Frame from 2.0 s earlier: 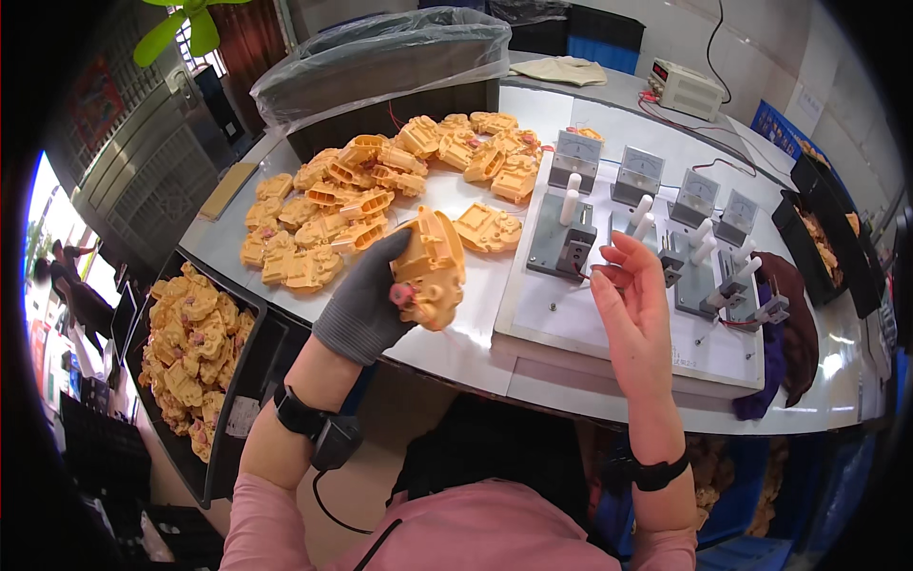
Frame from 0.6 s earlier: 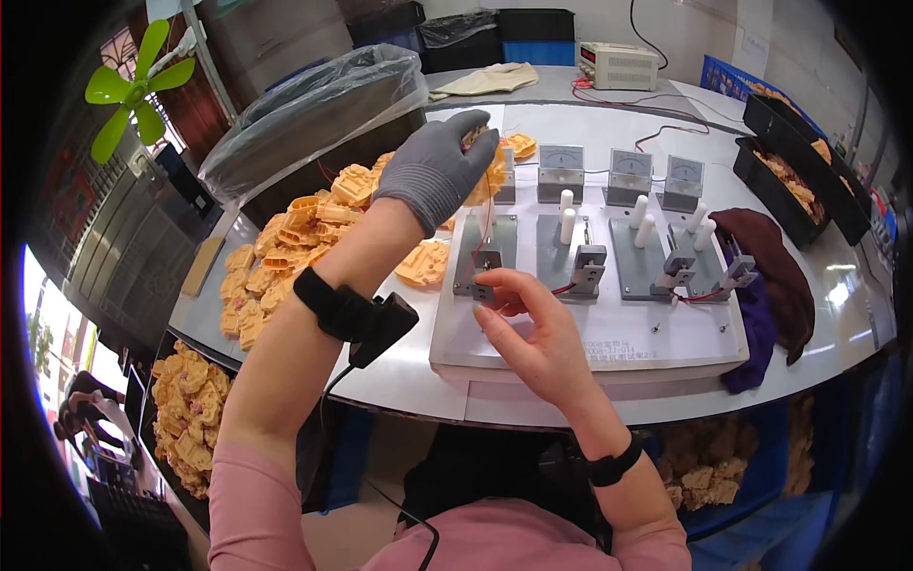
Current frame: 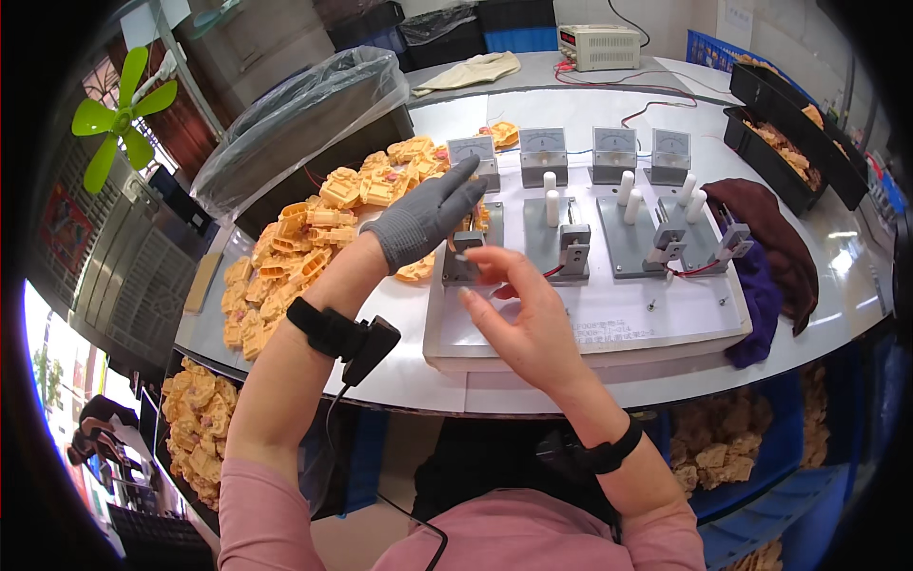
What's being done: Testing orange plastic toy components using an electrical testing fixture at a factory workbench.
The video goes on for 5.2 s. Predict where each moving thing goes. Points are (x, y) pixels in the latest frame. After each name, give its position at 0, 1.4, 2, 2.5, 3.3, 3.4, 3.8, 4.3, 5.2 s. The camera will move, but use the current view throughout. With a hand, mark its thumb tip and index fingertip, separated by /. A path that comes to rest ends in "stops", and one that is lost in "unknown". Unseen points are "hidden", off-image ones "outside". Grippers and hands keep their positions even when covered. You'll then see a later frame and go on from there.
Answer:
orange plastic toy gearbox: (475, 217) (460, 210) (472, 216) (463, 202) stops
orange plastic toy gearbox: (415, 267) (381, 333) (385, 335) (383, 337) (454, 249) (461, 246) (459, 245) (460, 198) (544, 157)
left hand: (478, 191)/(465, 165) (376, 357)/(365, 319) (382, 359)/(370, 322) (380, 362)/(368, 325) (410, 230)/(471, 222) (418, 234)/(467, 222) (431, 254)/(469, 227) (403, 190)/(437, 155) (560, 167)/(528, 131)
right hand: (468, 298)/(472, 262) (475, 320)/(482, 305) (462, 233)/(474, 214) (514, 184)/(511, 140) (604, 269)/(612, 234) (601, 272)/(609, 236) (575, 283)/(594, 236) (576, 283)/(592, 245) (567, 298)/(575, 264)

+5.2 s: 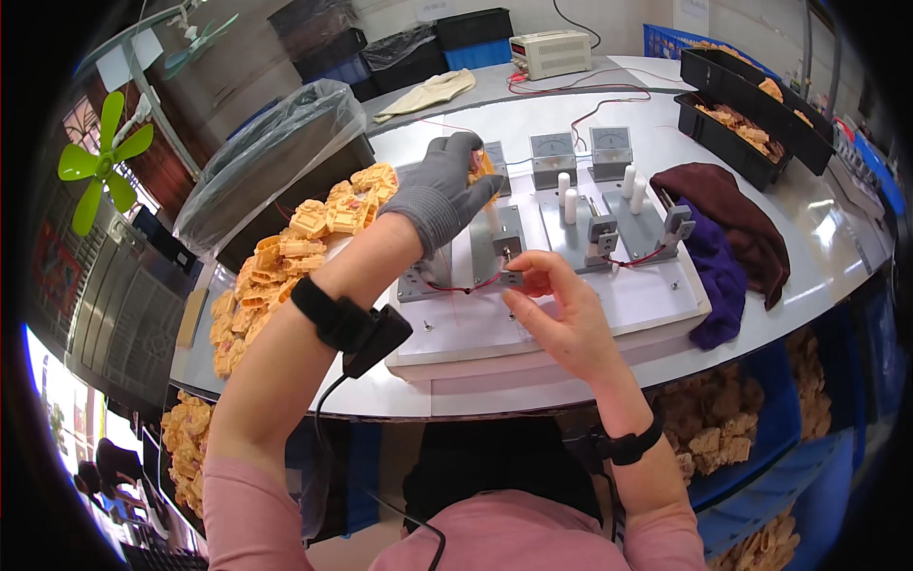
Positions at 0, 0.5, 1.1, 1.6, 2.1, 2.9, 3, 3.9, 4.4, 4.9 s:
orange plastic toy gearbox: (481, 171) (493, 207) (489, 213) stops
orange plastic toy gearbox: (285, 319) (285, 319) (285, 319) (285, 319) (302, 321) (307, 336) (307, 335) (314, 343) (406, 365) (485, 362)
left hand: (496, 178)/(466, 149) (491, 218)/(496, 195) (363, 359)/(353, 324) (320, 363)/(303, 327) (308, 354)/(301, 326) (327, 361)/(308, 336) (329, 361)/(309, 336) (322, 368)/(317, 342) (390, 369)/(417, 334) (451, 347)/(465, 298)
right hand: (508, 299)/(513, 267) (510, 298)/(515, 269) (529, 319)/(529, 306) (527, 317)/(528, 310) (530, 311)/(531, 308) (499, 226)/(509, 206) (504, 235)/(516, 216) (513, 398)/(488, 361) (446, 406)/(450, 336) (526, 367)/(524, 313)

